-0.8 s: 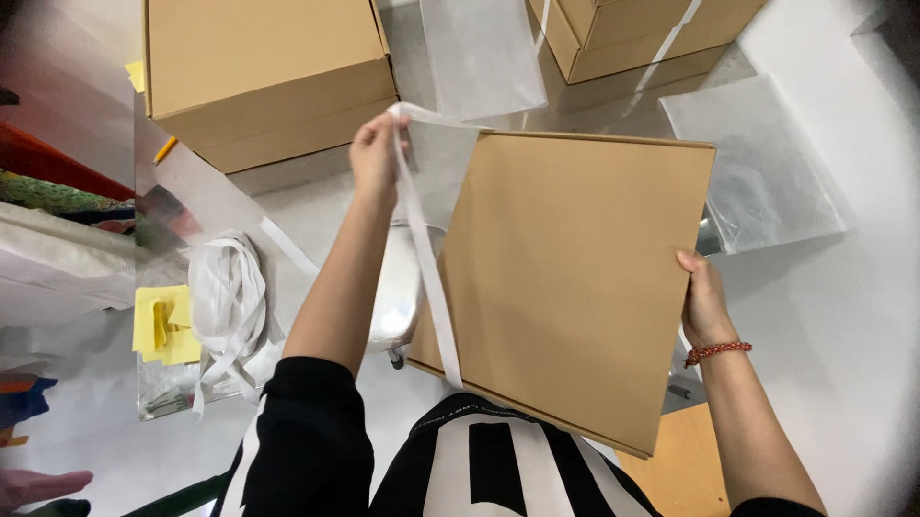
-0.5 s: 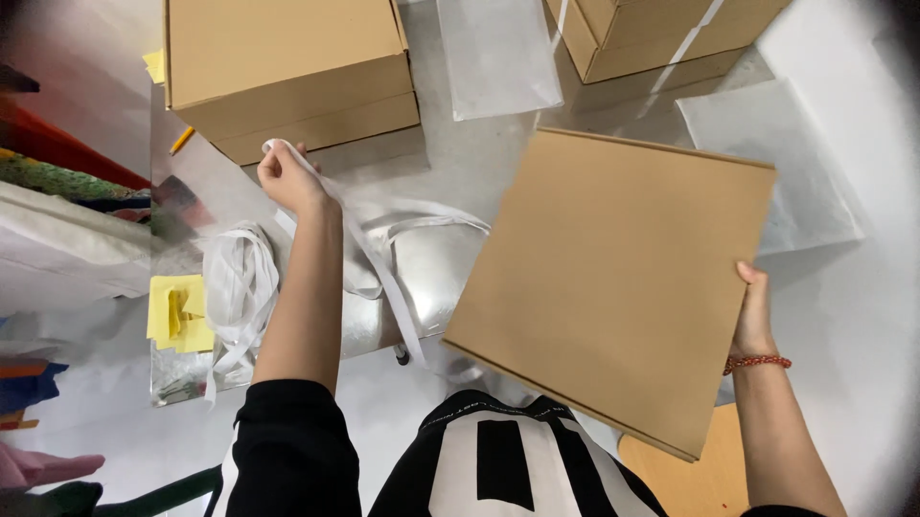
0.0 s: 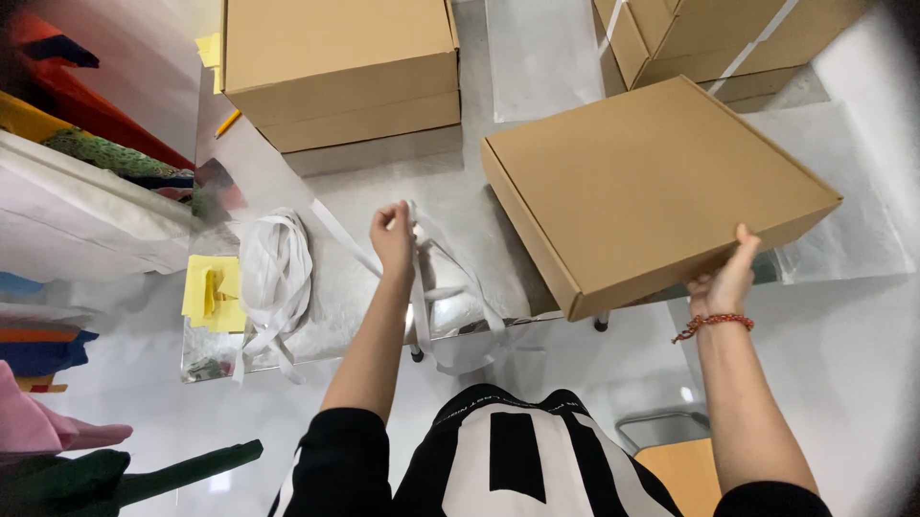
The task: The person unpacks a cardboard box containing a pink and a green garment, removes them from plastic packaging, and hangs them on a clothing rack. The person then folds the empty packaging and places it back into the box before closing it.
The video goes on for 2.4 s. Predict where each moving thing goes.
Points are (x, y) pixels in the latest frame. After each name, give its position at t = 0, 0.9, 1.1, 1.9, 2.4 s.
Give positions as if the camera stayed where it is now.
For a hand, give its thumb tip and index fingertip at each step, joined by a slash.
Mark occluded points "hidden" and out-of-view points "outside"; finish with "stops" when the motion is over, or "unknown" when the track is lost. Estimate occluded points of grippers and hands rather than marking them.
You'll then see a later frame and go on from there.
flat brown cardboard box: (654, 194) (569, 207) (569, 207) hidden hidden
long white ribbon strap: (421, 284) (438, 461) outside outside outside
left hand: (403, 202)/(402, 213) (398, 467)/(397, 455) outside outside outside
right hand: (745, 228)/(720, 231) (611, 289)/(601, 297) (533, 332)/(525, 336) outside outside

